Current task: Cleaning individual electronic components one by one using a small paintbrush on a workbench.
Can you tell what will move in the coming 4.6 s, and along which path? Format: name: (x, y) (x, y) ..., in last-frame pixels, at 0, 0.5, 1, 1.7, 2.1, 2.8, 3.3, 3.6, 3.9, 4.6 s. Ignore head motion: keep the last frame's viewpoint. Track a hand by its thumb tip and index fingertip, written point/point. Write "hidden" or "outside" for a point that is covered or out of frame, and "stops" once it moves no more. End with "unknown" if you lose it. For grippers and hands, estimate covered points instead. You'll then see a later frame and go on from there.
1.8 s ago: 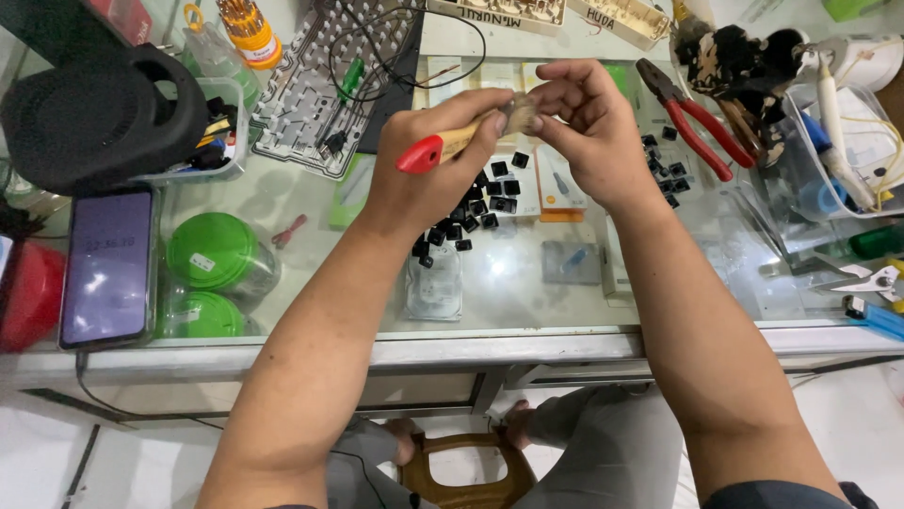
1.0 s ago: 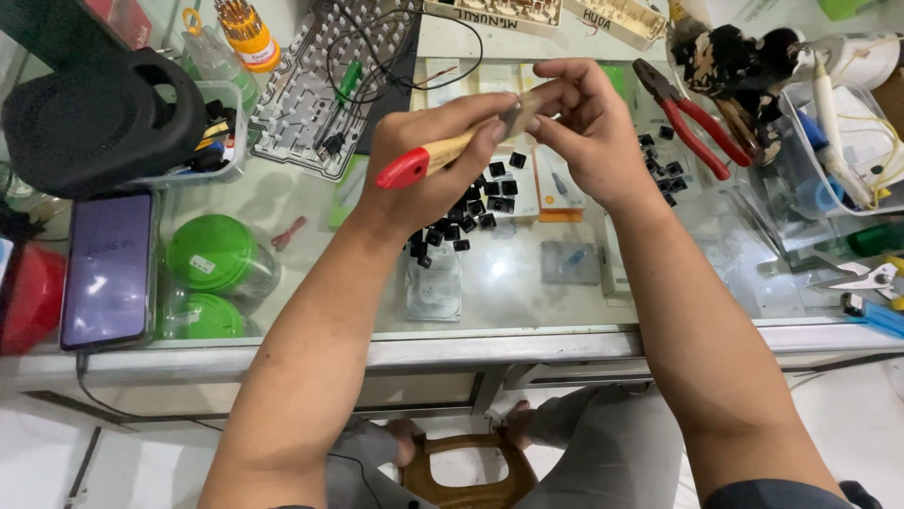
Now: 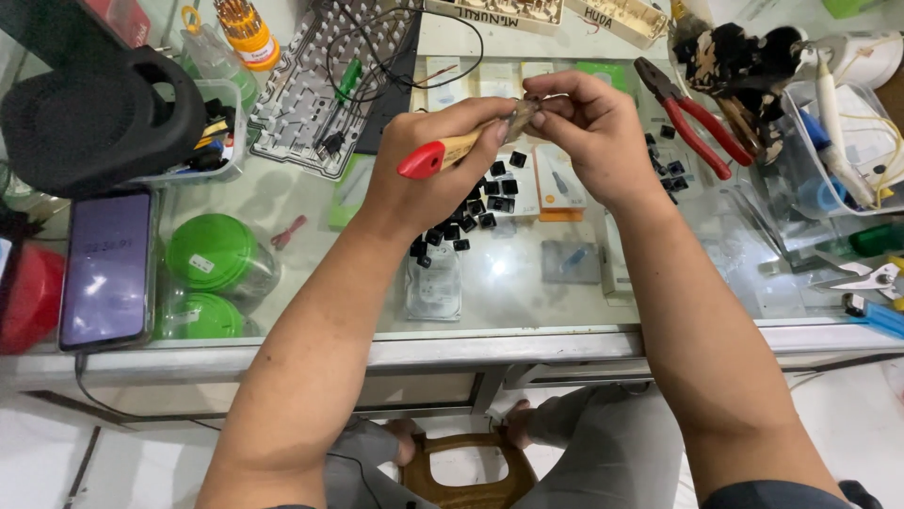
wooden paintbrush with red tip: (460, 146) (458, 148) (427, 126) (445, 132) (445, 135) (453, 136) (461, 145) (459, 153) (459, 153) (457, 144)
black keycap: (534, 107) (542, 117) (494, 161) (493, 168) (493, 168) (493, 168) hidden hidden hidden hidden
black keycap: hidden hidden hidden (605, 155) (602, 153) (586, 131) (532, 123) (546, 120) (534, 124) (529, 120)
left hand: (498, 129)/(511, 110) (505, 132)/(520, 104) (470, 97)/(480, 73) (484, 107)/(493, 88) (485, 109)/(496, 91) (492, 118)/(502, 101) (500, 133)/(515, 112) (505, 135)/(519, 109) (503, 135)/(518, 112) (503, 128)/(512, 100)
right hand: (532, 116)/(527, 89) (541, 100)/(542, 113) (496, 153)/(491, 153) (611, 170)/(612, 144) (620, 160)/(611, 146) (596, 128)/(579, 127) (536, 124)/(541, 86) stops

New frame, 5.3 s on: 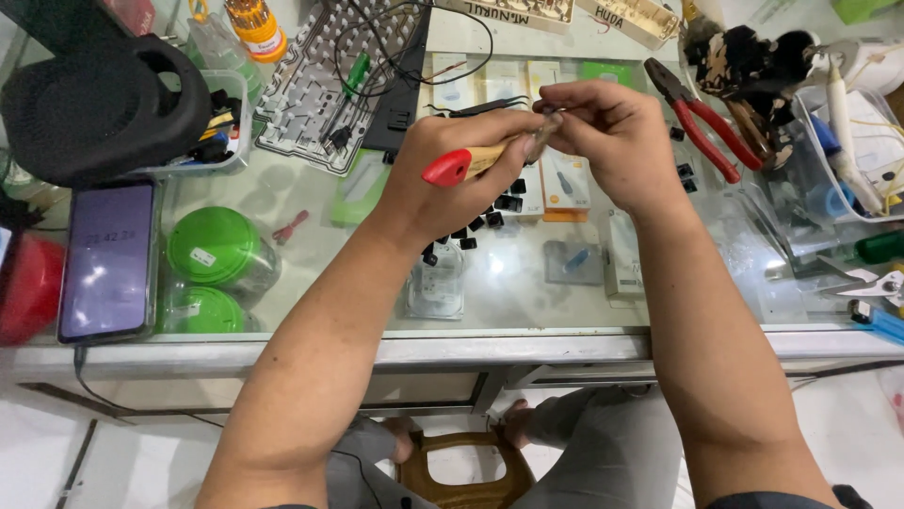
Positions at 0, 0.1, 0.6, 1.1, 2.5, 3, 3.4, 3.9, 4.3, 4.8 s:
wooden paintbrush with red tip: (484, 156) (482, 154) (477, 153) stops
left hand: (530, 142)/(548, 126) (525, 138)/(540, 124) (517, 137)/(530, 136) (512, 136)/(528, 145) (522, 133)/(535, 139) (515, 131)/(529, 135) (513, 116)/(527, 109) (517, 128)/(527, 134) (522, 123)/(534, 118) (518, 127)/(535, 112)
right hand: (550, 120)/(545, 96) (550, 121)/(541, 102) (553, 120)/(551, 107) (549, 119)/(549, 110) (550, 118)/(550, 107) (543, 123)/(550, 109) (547, 126)/(561, 111) (554, 114)/(556, 97) (546, 127)/(546, 114) (558, 119)/(568, 78)

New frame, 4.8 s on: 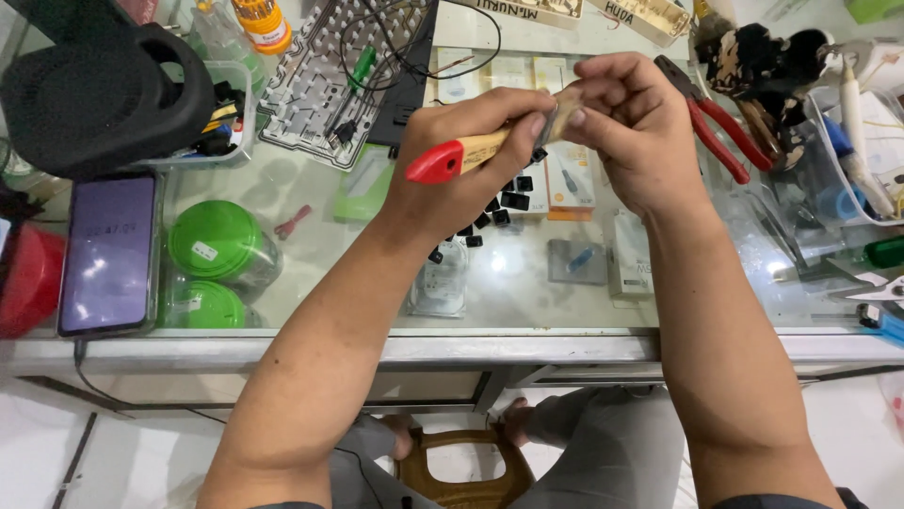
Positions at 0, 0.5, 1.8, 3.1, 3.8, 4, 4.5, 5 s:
wooden paintbrush with red tip: (483, 146) (474, 142) (488, 152) (486, 142) (495, 159) (473, 131) (467, 128) (475, 130)
black keycap: (571, 107) (563, 113) (576, 108) (565, 111) (574, 116) (554, 120) (533, 156) (559, 174)
left hand: (533, 123)/(550, 108) (524, 110)/(541, 96) (541, 125)/(555, 109) (534, 115)/(545, 101) (546, 137)/(561, 116) (516, 100)/(530, 82) (511, 93)/(521, 75) (520, 98)/(528, 87)
right hand: (570, 115)/(582, 74) (568, 119)/(579, 67) (575, 112)/(591, 55) (570, 116)/(584, 66) (577, 123)/(583, 64) (558, 125)/(570, 77) (531, 146)/(521, 129) (607, 175)/(606, 140)

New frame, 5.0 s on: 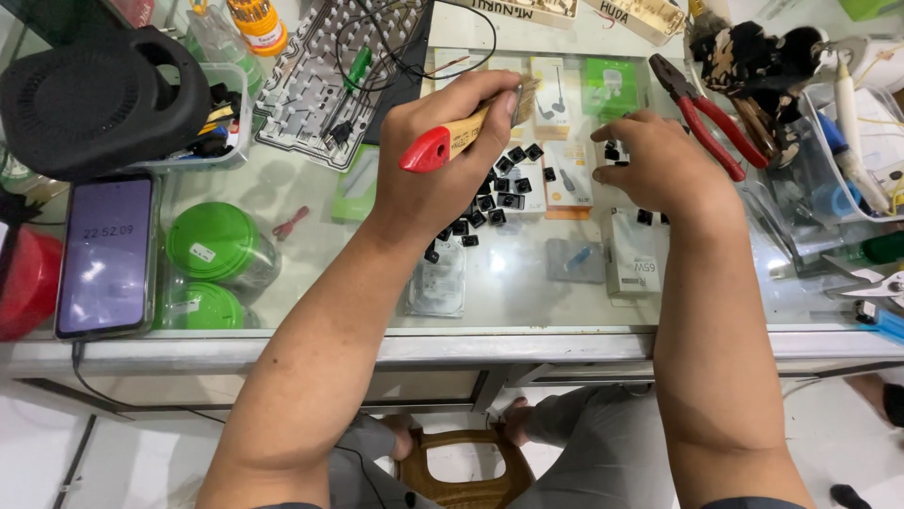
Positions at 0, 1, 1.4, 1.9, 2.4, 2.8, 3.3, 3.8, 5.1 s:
wooden paintbrush with red tip: (465, 131) (471, 134) (471, 136) (474, 138) (476, 139) (478, 143) (479, 144) (490, 155) (478, 142)
black keycap: hidden hidden hidden hidden hidden hidden (647, 148) (561, 117) (552, 121)
left hand: (508, 99)/(516, 87) (515, 106)/(526, 94) (515, 109)/(526, 97) (519, 109)/(530, 100) (520, 112)/(530, 102) (526, 116)/(536, 103) (523, 116)/(534, 106) (543, 136)/(548, 118) (522, 119)/(534, 102)
right hand: (600, 174)/(599, 139) (615, 161)/(617, 136) (628, 140)/(644, 123) (655, 146)/(631, 134) (619, 166)/(631, 150) (623, 184)/(611, 158) (648, 162)/(637, 137) (556, 126)/(564, 99) (556, 126)/(564, 86)

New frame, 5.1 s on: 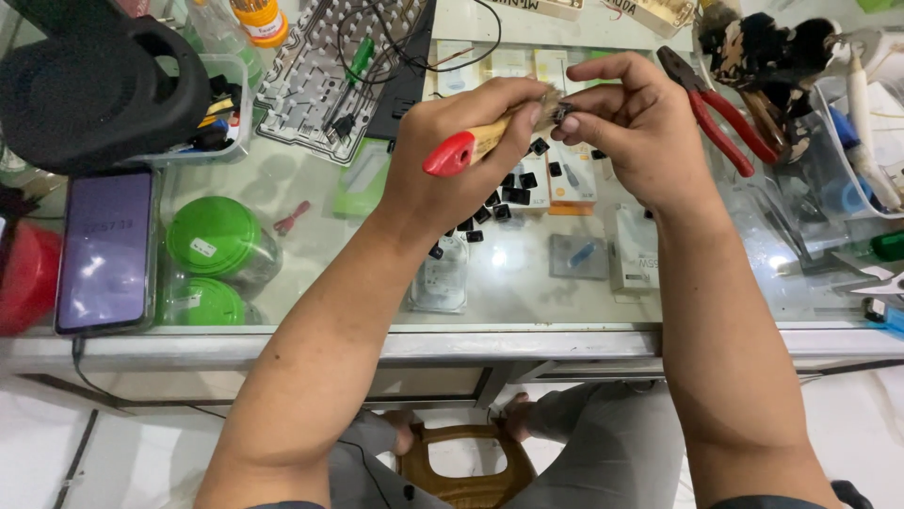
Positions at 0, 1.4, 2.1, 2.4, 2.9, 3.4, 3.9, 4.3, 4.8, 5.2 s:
wooden paintbrush with red tip: (487, 136) (476, 122) (478, 120) (465, 118) (496, 145) (498, 149) (495, 141) (484, 127) (449, 102) (465, 110)
black keycap: (561, 115) (550, 114) (542, 130) (542, 139) (563, 112) (573, 119) (572, 124) (578, 113) (556, 138) hidden
left hand: (533, 112)/(545, 95) (519, 98)/(535, 90) (522, 90)/(542, 79) (521, 84)/(538, 79) (548, 118)/(563, 116) (546, 123)/(560, 126) (555, 117)/(578, 103) (536, 98)/(555, 81) (497, 71)/(502, 45) (516, 82)/(522, 64)
right hand: (565, 119)/(574, 78) (563, 112)/(548, 89) (551, 129)/(546, 100) (551, 142)/(551, 113) (565, 132)/(563, 103) (576, 137)/(570, 110) (577, 135)/(575, 105) (575, 129)/(574, 102) (561, 145)/(555, 130) (627, 139)/(621, 123)

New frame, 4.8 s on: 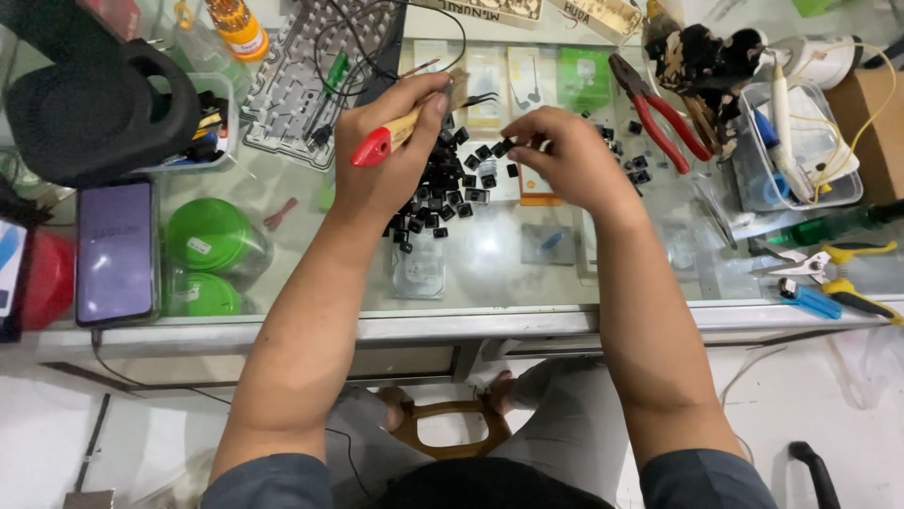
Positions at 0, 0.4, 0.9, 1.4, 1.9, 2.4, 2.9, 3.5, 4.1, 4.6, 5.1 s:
wooden paintbrush with red tip: (403, 126) (416, 133) (443, 161) (435, 154) (432, 158) (434, 159) (435, 162) (405, 137) (370, 117) (377, 120) (397, 127)
black keycap: hidden (571, 134) (526, 118) (518, 119) (515, 122) (523, 111) (521, 130) (473, 152) hidden hidden hidden
black keycap: hidden hidden hidden hidden hidden hidden hidden hidden hidden (617, 142) (594, 99)
left hand: (440, 101)/(445, 79) (456, 111)/(462, 93) (491, 148)/(498, 121) (481, 135)/(485, 106) (478, 127)/(494, 116) (478, 138)/(489, 119) (479, 143)/(492, 127) (441, 105)/(450, 91) (397, 80)/(405, 62) (410, 84)/(417, 70) (434, 102)/(436, 75)
right hand: (509, 152)/(504, 139) (569, 144)/(565, 130) (530, 123)/(518, 109) (521, 125)/(509, 109) (516, 122)/(506, 106) (522, 117)/(509, 102) (510, 138)/(526, 128) (475, 151)/(474, 129) (462, 139)/(455, 88) (623, 152)/(620, 132) (606, 102)/(599, 92)

